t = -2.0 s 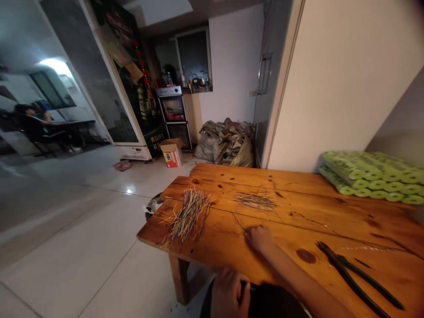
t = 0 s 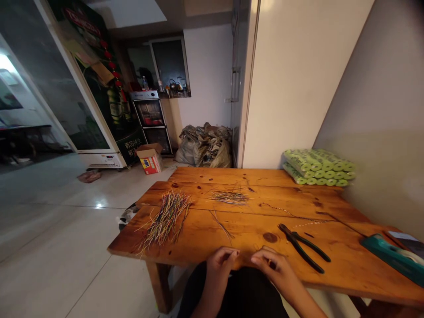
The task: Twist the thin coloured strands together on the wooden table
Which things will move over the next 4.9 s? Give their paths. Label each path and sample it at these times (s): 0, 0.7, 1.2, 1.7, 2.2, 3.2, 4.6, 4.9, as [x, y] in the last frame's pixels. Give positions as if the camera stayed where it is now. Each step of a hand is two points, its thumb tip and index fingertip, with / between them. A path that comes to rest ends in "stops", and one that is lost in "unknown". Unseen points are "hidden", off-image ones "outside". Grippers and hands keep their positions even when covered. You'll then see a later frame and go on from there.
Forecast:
dark-handled cutting pliers: [298, 242] [297, 239] [296, 236] [251, 243] [250, 242] [252, 237] [252, 235] [247, 235]
single thin wire strand: [245, 256] [234, 224] [229, 220] [228, 218] [229, 219] hidden [238, 212] [233, 213]
left hand: [236, 249]/[239, 253] [232, 225]/[235, 227] [227, 221]/[230, 221] [226, 220]/[227, 219] [226, 220]/[228, 218] [253, 248]/[248, 231] [237, 214]/[237, 212] [232, 214]/[233, 214]

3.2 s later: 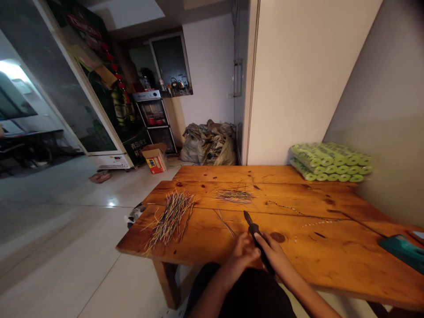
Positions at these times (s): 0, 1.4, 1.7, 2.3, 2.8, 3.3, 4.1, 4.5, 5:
dark-handled cutting pliers: [258, 239] [257, 237] [252, 236] [248, 236] [251, 238] [250, 237] stops
single thin wire strand: hidden [243, 213] [238, 214] stops
left hand: [259, 251]/[254, 232] [241, 215]/[242, 212] [236, 214]/[237, 214] [231, 214]/[233, 214] stops
right hand: [254, 233]/[253, 239] [254, 232]/[250, 237] [249, 232]/[245, 233] [245, 231]/[241, 235] [249, 230]/[245, 238] [247, 232]/[244, 238] [245, 233]/[240, 234] [244, 233]/[239, 233] [246, 232]/[240, 236]

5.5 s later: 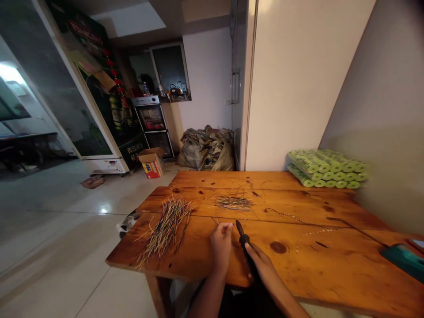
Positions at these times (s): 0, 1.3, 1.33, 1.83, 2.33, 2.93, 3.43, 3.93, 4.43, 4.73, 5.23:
dark-handled cutting pliers: [247, 247] [248, 250] [248, 250] [250, 249] [253, 249] [255, 250] [252, 250] [253, 250] [254, 246] [260, 246] [266, 245]
single thin wire strand: [233, 224] [233, 225] [233, 225] [238, 227] hidden hidden [239, 222] [235, 222] [235, 221] [247, 230] [242, 230]
left hand: [231, 224]/[233, 227] [230, 223]/[233, 227] [230, 224]/[233, 227] [238, 227]/[238, 229] [273, 303]/[257, 245] [273, 306]/[264, 254] [239, 221]/[239, 222] [233, 221]/[234, 222] [233, 222]/[235, 220] [244, 232]/[246, 231] [239, 230]/[240, 232]
right hand: [246, 243]/[241, 244] [246, 243]/[242, 250] [246, 243]/[242, 251] [248, 242]/[244, 252] [250, 241]/[247, 253] [252, 242]/[247, 251] [250, 242]/[247, 254] [250, 241]/[247, 250] [252, 241]/[247, 240] [259, 241]/[251, 237] [267, 240]/[258, 236]

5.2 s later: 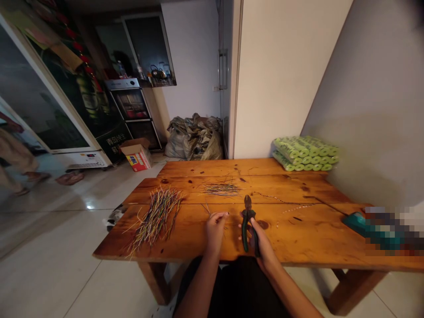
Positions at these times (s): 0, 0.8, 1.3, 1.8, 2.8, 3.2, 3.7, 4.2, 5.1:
dark-handled cutting pliers: [249, 223] [234, 230] [234, 230] [236, 229] [234, 230] [236, 229] [239, 227] [240, 226] [234, 228]
single thin wire strand: [229, 213] [219, 207] [222, 208] [223, 208] [220, 208] [224, 208] hidden hidden [217, 207]
left hand: [226, 213]/[227, 214] [216, 206]/[218, 207] [218, 207]/[220, 207] [220, 208]/[220, 210] [218, 208]/[218, 209] [222, 210]/[221, 210] [254, 264]/[245, 226] [254, 263]/[248, 229] [217, 207]/[217, 209]
right hand: [250, 219]/[243, 216] [231, 225]/[228, 232] [231, 225]/[228, 233] [234, 224]/[230, 231] [232, 225]/[229, 231] [234, 224]/[232, 232] [237, 221]/[235, 231] [238, 219]/[235, 229] [231, 223]/[229, 227]

